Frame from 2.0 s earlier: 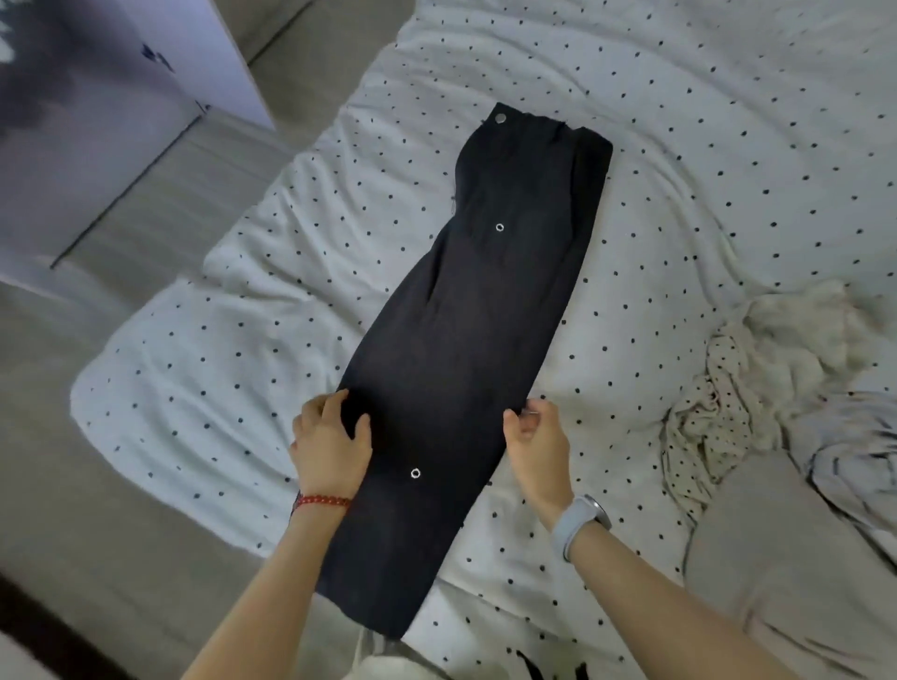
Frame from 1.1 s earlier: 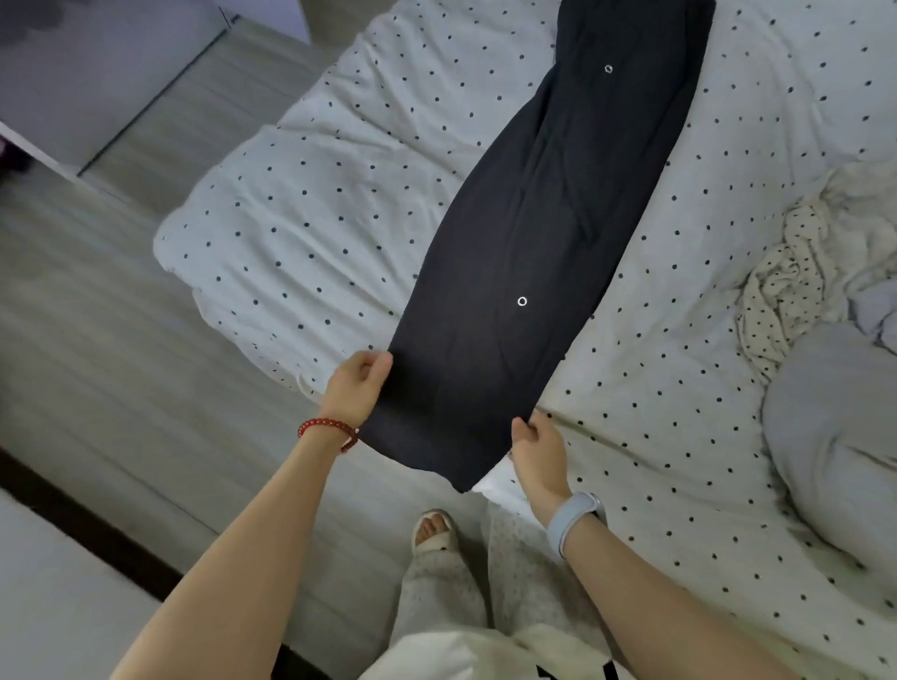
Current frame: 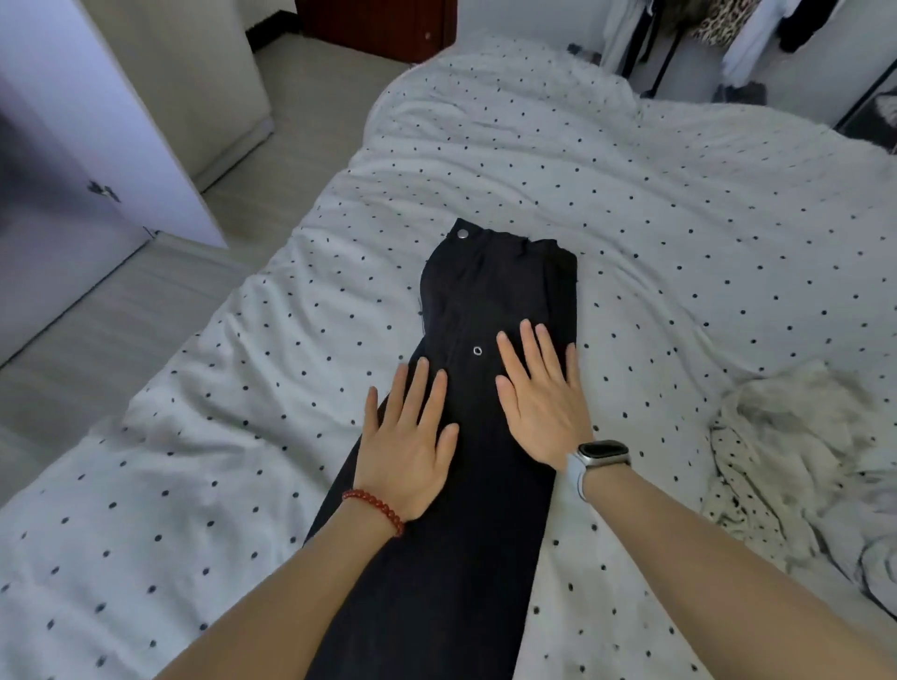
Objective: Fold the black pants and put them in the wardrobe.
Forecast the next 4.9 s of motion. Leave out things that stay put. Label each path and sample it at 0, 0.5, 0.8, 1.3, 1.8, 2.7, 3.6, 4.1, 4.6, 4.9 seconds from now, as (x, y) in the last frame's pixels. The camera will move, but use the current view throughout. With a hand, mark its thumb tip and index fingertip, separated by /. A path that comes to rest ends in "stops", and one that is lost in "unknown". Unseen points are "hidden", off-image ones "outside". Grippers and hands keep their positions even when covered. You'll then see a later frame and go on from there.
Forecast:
black pants: (455, 512) (491, 422) (487, 410) (475, 394) (485, 457) (408, 558) (442, 601) (429, 549) (454, 430) (477, 385)
left hand: (452, 424)/(436, 380) (491, 308)/(480, 288) (496, 295)/(485, 262) (434, 250)/(428, 239) (529, 361)/(497, 335) (358, 399)/(343, 390) (471, 492)/(437, 438) (439, 423)/(461, 341) (471, 285)/(460, 248) (460, 274)/(461, 224)
right hand: (501, 376)/(503, 340) (536, 252)/(568, 245) (548, 249)/(558, 252) (547, 246)/(551, 241) (538, 239)/(538, 232) (473, 544)/(454, 517) (484, 394)/(494, 362) (519, 420)/(509, 383) (553, 261)/(543, 238) (572, 260)/(571, 231)

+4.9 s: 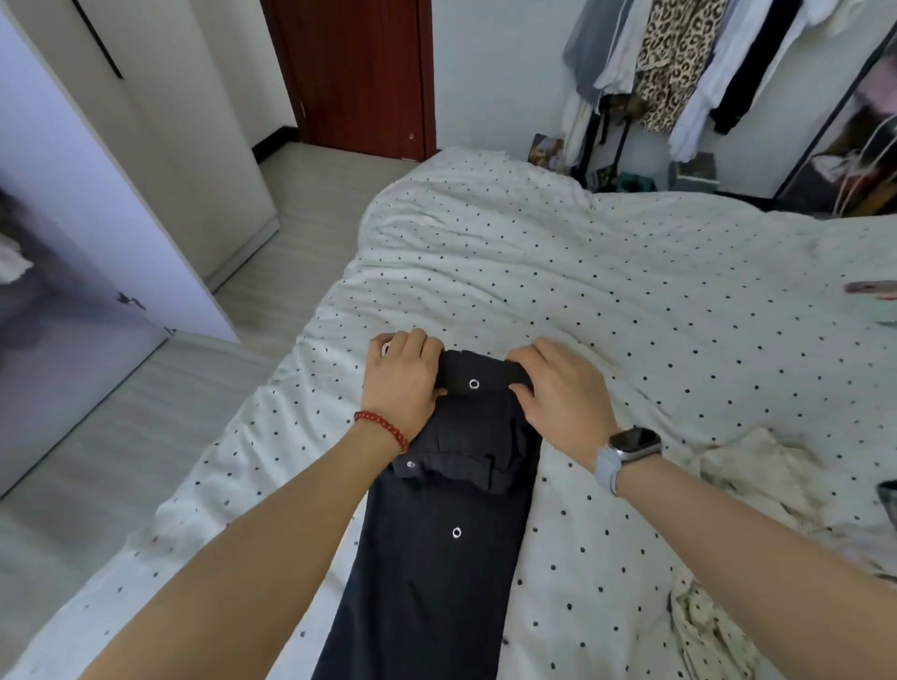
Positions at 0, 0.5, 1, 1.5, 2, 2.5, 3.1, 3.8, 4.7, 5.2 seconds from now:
black pants: (448, 498) (405, 654) (430, 679) (432, 662) (410, 659) (401, 571) (414, 664) (424, 554) (407, 649) (372, 676)
left hand: (431, 398)/(427, 361) (356, 672)/(379, 595) (417, 576)/(411, 525) (419, 604)/(408, 544) (411, 616)/(395, 503) (315, 453)/(321, 446) (400, 667)/(353, 584) (394, 569)/(387, 501) (365, 640)/(309, 568) (372, 655)/(343, 508)
right hand: (517, 386)/(513, 365) (481, 674)/(459, 632) (459, 572)/(460, 523) (472, 501)/(484, 450) (452, 480)/(459, 478) (466, 500)/(465, 479) (469, 504)/(478, 471) (450, 425)/(463, 409) (454, 590)/(474, 582) (436, 618)/(435, 584)

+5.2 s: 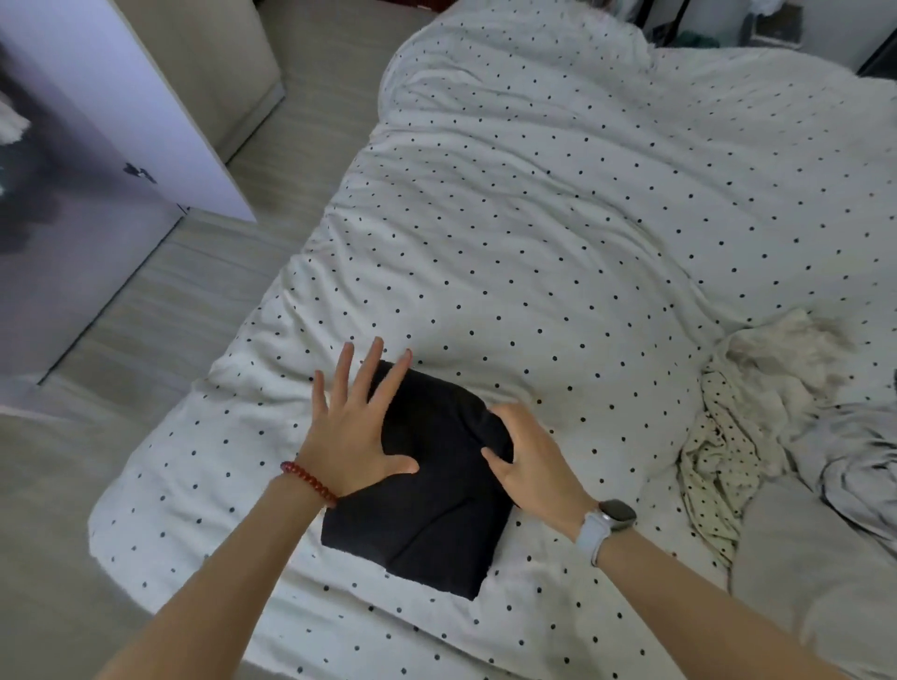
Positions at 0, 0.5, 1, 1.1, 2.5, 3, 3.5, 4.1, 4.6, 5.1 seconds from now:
black pants: (428, 484) (414, 498) (425, 510) (427, 511) hidden hidden outside hidden outside outside
left hand: (431, 465)/(404, 346) (393, 441)/(405, 387) (390, 467)/(367, 420) (390, 465)/(367, 420) unknown
right hand: (483, 444)/(482, 419) (484, 469)/(472, 437) (459, 512)/(495, 456) (464, 507)/(491, 456) unknown

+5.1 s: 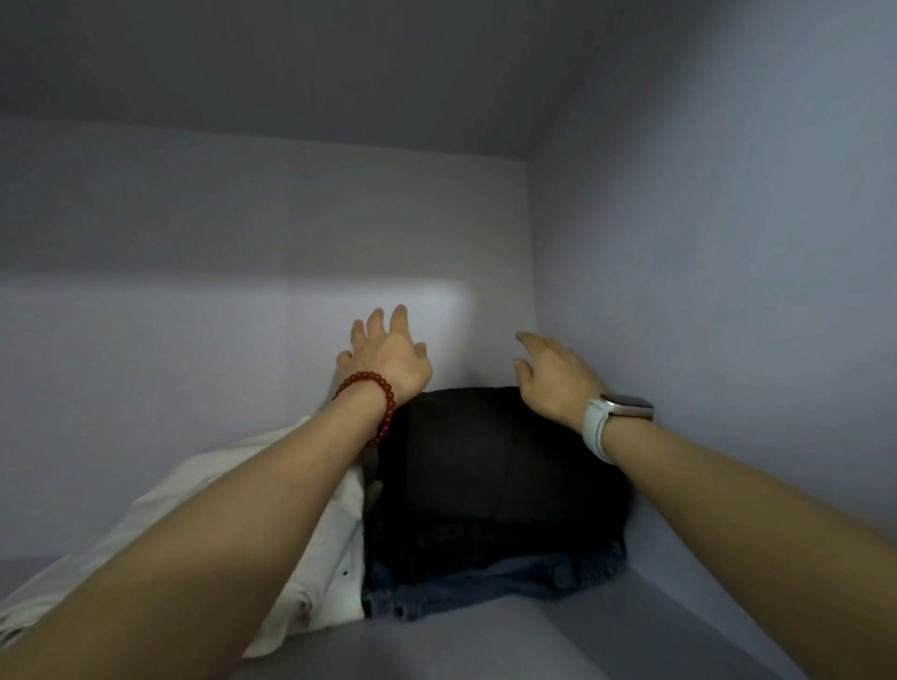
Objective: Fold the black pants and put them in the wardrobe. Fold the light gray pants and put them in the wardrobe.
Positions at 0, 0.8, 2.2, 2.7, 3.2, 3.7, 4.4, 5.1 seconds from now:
left hand: (417, 339)/(394, 301) (413, 278)/(419, 241) unknown
right hand: (517, 357)/(520, 329) (531, 335)/(518, 310) unknown

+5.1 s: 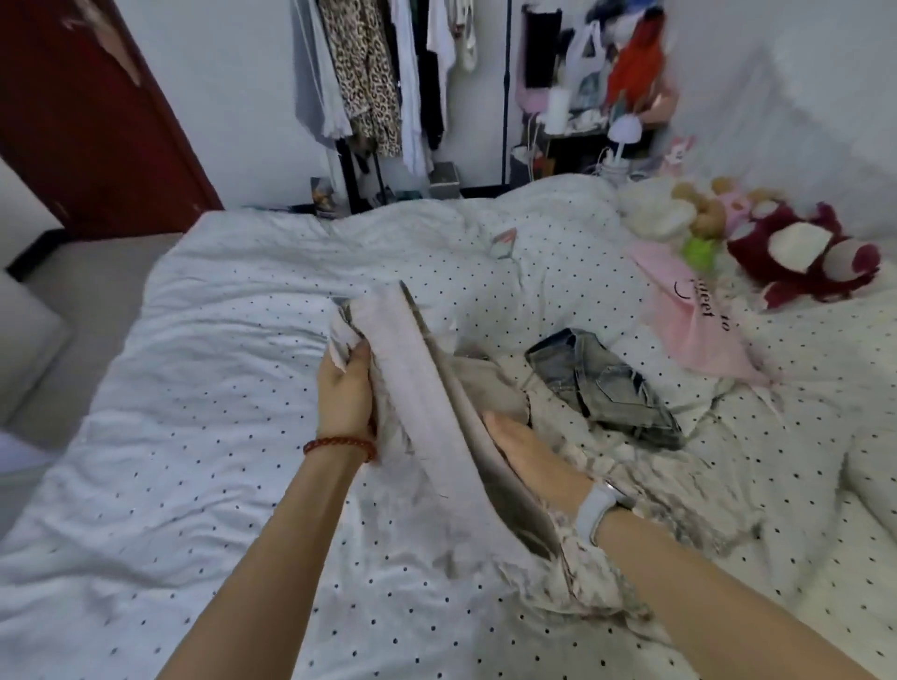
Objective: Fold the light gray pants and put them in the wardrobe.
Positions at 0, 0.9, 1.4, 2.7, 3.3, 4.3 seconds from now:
light gray pants: (435, 435) outside outside hidden hidden hidden
left hand: (364, 338)/(374, 323) outside unknown
right hand: (464, 409)/(469, 415) (324, 493)/(321, 537) outside unknown

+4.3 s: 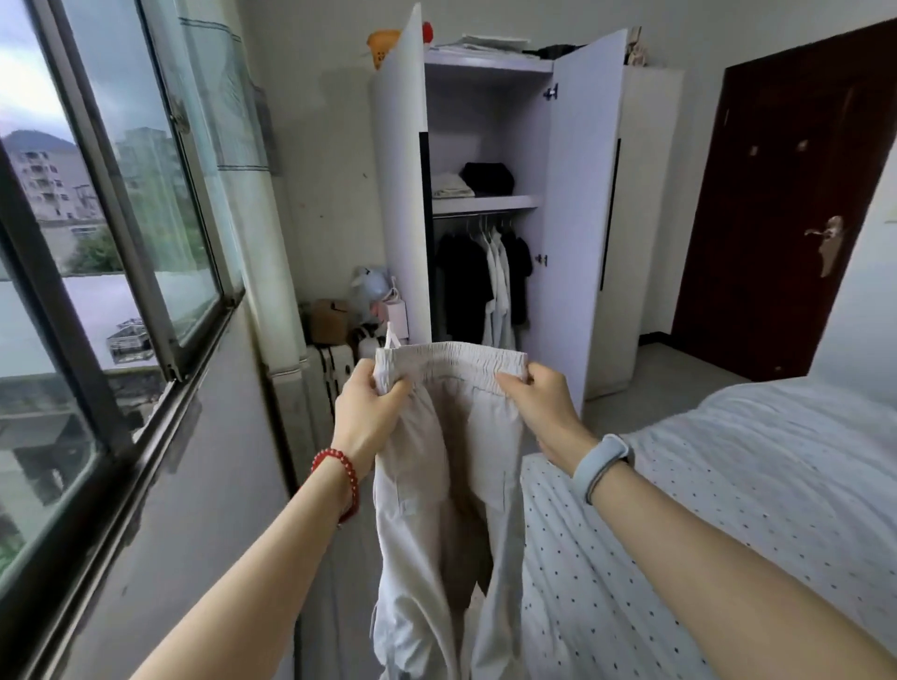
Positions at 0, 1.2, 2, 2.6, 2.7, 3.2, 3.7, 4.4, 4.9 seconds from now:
light gray pants: (448, 512) (548, 550) (555, 447) (728, 371) (745, 377) (767, 469) (737, 505) (692, 506) (681, 511)
left hand: (405, 376)/(396, 379) (502, 401)/(499, 389) (549, 297)/(540, 291) (729, 273)/(723, 276) (748, 291)/(745, 293) (784, 406)/(772, 413) (765, 475)/(762, 469) (696, 553)/(687, 539) (685, 548)/(679, 561)
right hand: (502, 377)/(510, 382) (599, 416)/(591, 397) (638, 341)/(644, 338) (814, 301)/(818, 295) (832, 318)/(834, 314) (846, 440)/(847, 438) (823, 505)/(825, 495) (744, 561)/(731, 556) (719, 544)/(713, 551)

